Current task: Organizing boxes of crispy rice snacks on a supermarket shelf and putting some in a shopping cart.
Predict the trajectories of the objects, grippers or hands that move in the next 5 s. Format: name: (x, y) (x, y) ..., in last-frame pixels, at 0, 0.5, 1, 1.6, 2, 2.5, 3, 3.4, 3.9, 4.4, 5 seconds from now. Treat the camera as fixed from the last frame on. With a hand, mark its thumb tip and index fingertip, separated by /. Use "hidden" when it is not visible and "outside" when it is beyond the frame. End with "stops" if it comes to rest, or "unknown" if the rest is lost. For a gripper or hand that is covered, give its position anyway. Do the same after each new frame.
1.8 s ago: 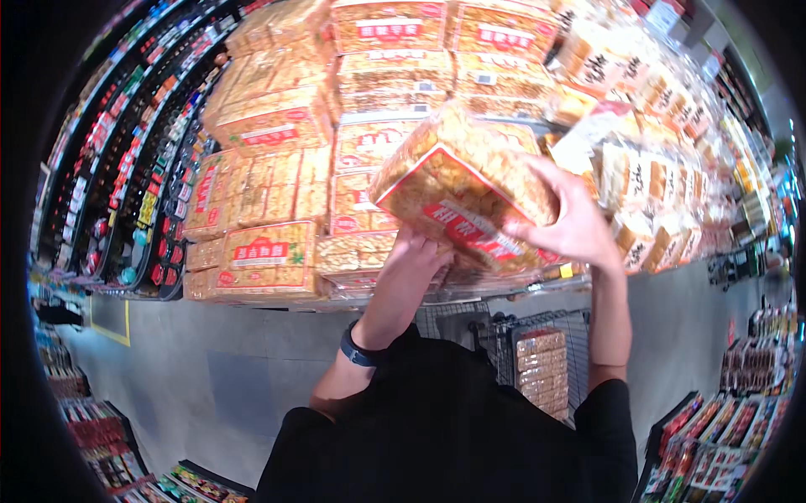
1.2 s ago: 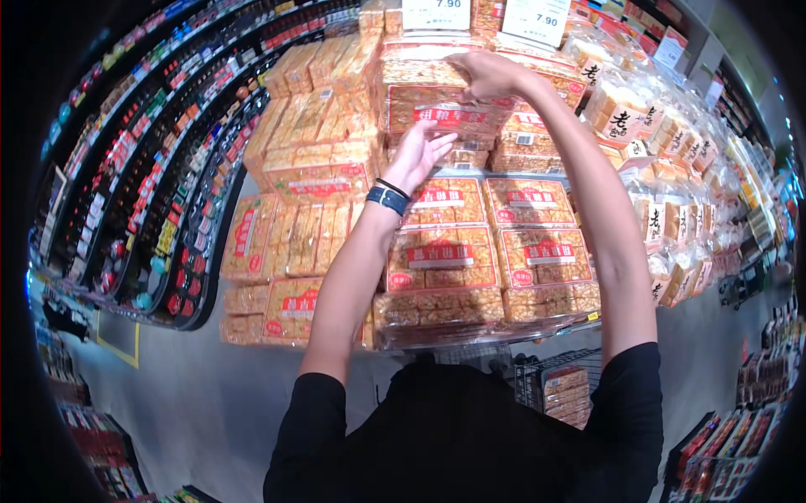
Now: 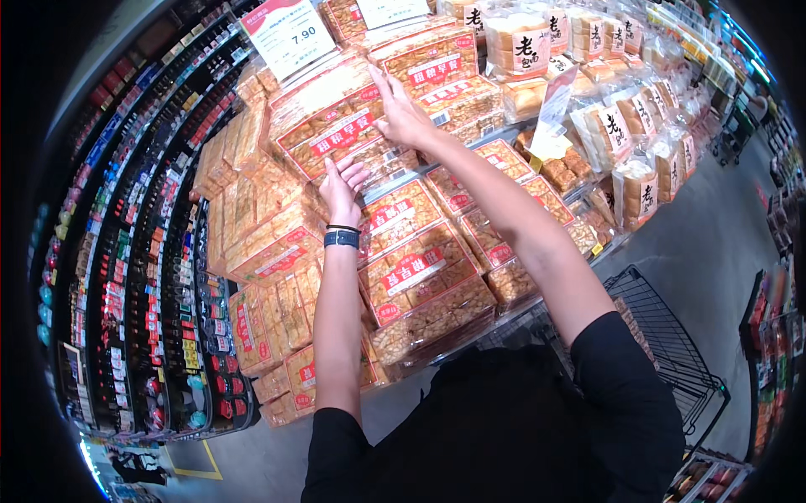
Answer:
red-labeled pack of crispy rice snacks: (606, 316) (606, 316) (606, 316) (606, 316) (606, 317) (600, 315) (608, 313) (638, 329) (651, 302) (539, 270) (482, 118)
left hand: (327, 159)/(352, 159) (506, 233)/(513, 215) (637, 346)/(641, 343) (620, 369)/(621, 367) (594, 330)/(600, 313) (594, 324)/(594, 300) (599, 323)/(595, 306) (630, 333)/(627, 317) (626, 301)/(610, 276) (460, 297)/(443, 271) (434, 146)/(430, 140)
right hand: (377, 122)/(377, 67) (538, 206)/(527, 178) (626, 376)/(634, 373) (618, 391)/(614, 395) (592, 367)/(591, 365) (607, 377)/(606, 373) (611, 371)/(610, 367) (632, 353)/(626, 345) (658, 331)/(646, 289) (612, 260)/(575, 253) (519, 95)/(533, 58)

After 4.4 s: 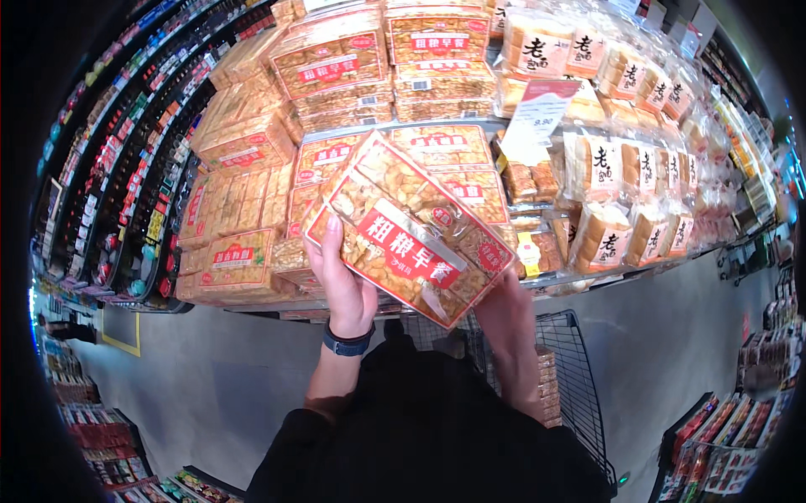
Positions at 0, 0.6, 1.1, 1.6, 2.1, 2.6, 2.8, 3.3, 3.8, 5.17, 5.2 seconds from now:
red-labeled pack of crispy rice snacks: (409, 231) (431, 83) (459, 49) (450, 53) (437, 54) (447, 50) stops
left hand: (325, 222)/(332, 200) (385, 97)/(389, 93) (422, 76)/(409, 61) (416, 82)/(394, 69) (412, 95)/(387, 82) (419, 86)/(393, 76) (418, 89)/(394, 78) (423, 92)/(409, 77) (468, 205)/(496, 203) (461, 355)/(466, 357) unknown
right hand: (511, 267)/(482, 246) (469, 69)/(505, 42) (513, 22)/(532, 23) (504, 32)/(506, 29) (471, 54)/(509, 57) (461, 64)/(509, 57) (461, 67)/(508, 60) (427, 139)/(437, 103) (529, 343)/(531, 333) (516, 352)/(519, 369) (514, 351)/(517, 368)

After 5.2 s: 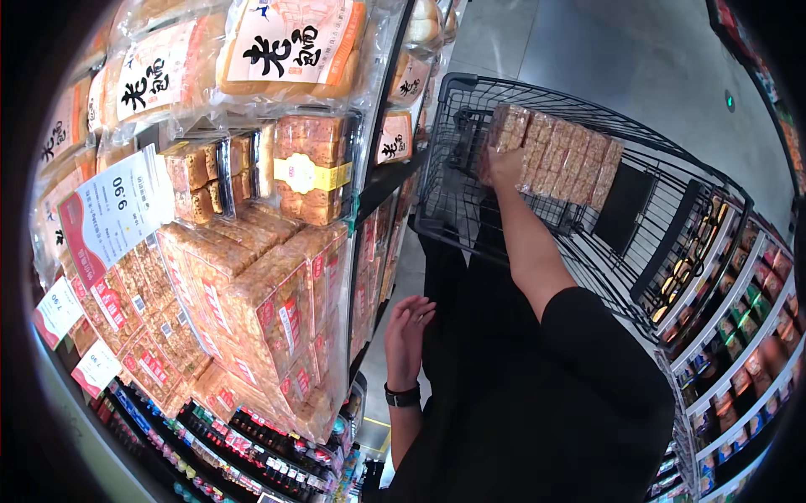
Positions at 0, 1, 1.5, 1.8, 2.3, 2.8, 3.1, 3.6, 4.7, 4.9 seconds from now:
red-labeled pack of crispy rice snacks: (505, 141) (523, 213) (370, 324) (275, 351) (192, 373) (190, 353) (191, 354) (193, 359) (191, 351) (191, 351)
right hand: (492, 149)/(518, 153) (573, 258)/(555, 174) (413, 380)/(387, 269) (284, 426)/(240, 331) (185, 378)/(160, 345) (181, 351)/(162, 337) (182, 346)/(164, 341) (178, 341)/(159, 344) (579, 218)/(581, 207) (534, 216)/(538, 204)

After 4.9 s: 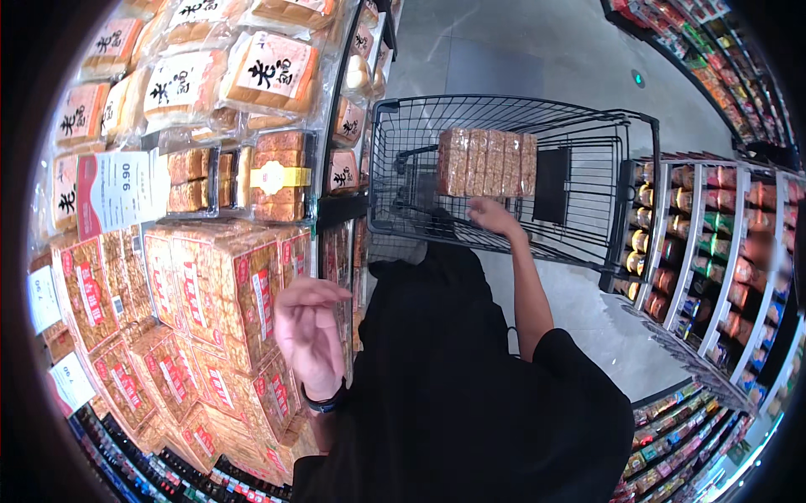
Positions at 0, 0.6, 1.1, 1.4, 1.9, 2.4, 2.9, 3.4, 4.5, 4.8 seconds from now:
red-labeled pack of crispy rice snacks: (452, 162) (455, 157) (443, 170) (454, 169) (466, 164) (388, 212) (274, 346) (228, 350) (166, 305) (162, 308)
left hand: (304, 314)/(315, 301) (351, 288)/(358, 277) (385, 284)/(390, 268) (392, 263)/(399, 245) (402, 245)/(414, 234) (358, 281)/(331, 248) (287, 373)/(270, 337) (252, 408)/(230, 362) (209, 380)/(198, 352) (202, 377)/(194, 353)
right hand: (469, 208)/(470, 199) (445, 179)/(470, 178) (442, 165)/(465, 157) (454, 168)/(470, 162) (490, 158)/(490, 156) (412, 155)/(384, 154) (284, 264)/(270, 251) (307, 317)/(285, 258) (144, 236)/(158, 219) (173, 242)/(162, 215)

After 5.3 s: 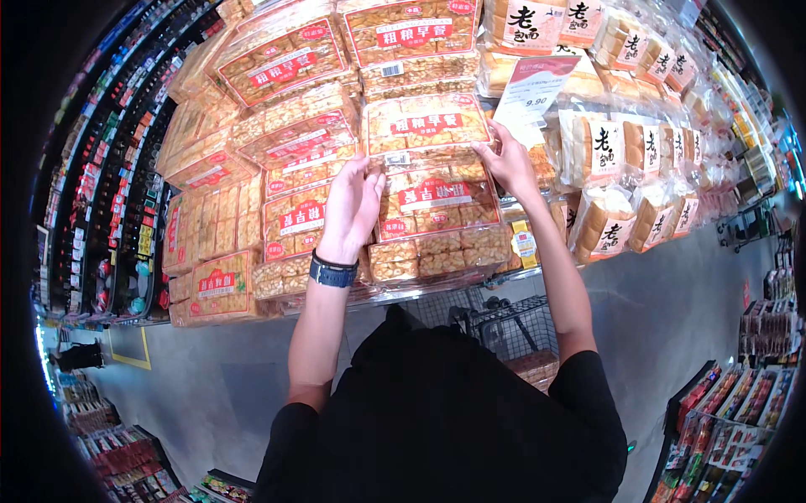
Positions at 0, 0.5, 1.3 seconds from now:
left hand: (365, 160)/(363, 153) (357, 150)/(362, 149) (268, 216)/(285, 195)
right hand: (472, 145)/(490, 124) (469, 140)/(487, 119) (306, 127)/(296, 87)

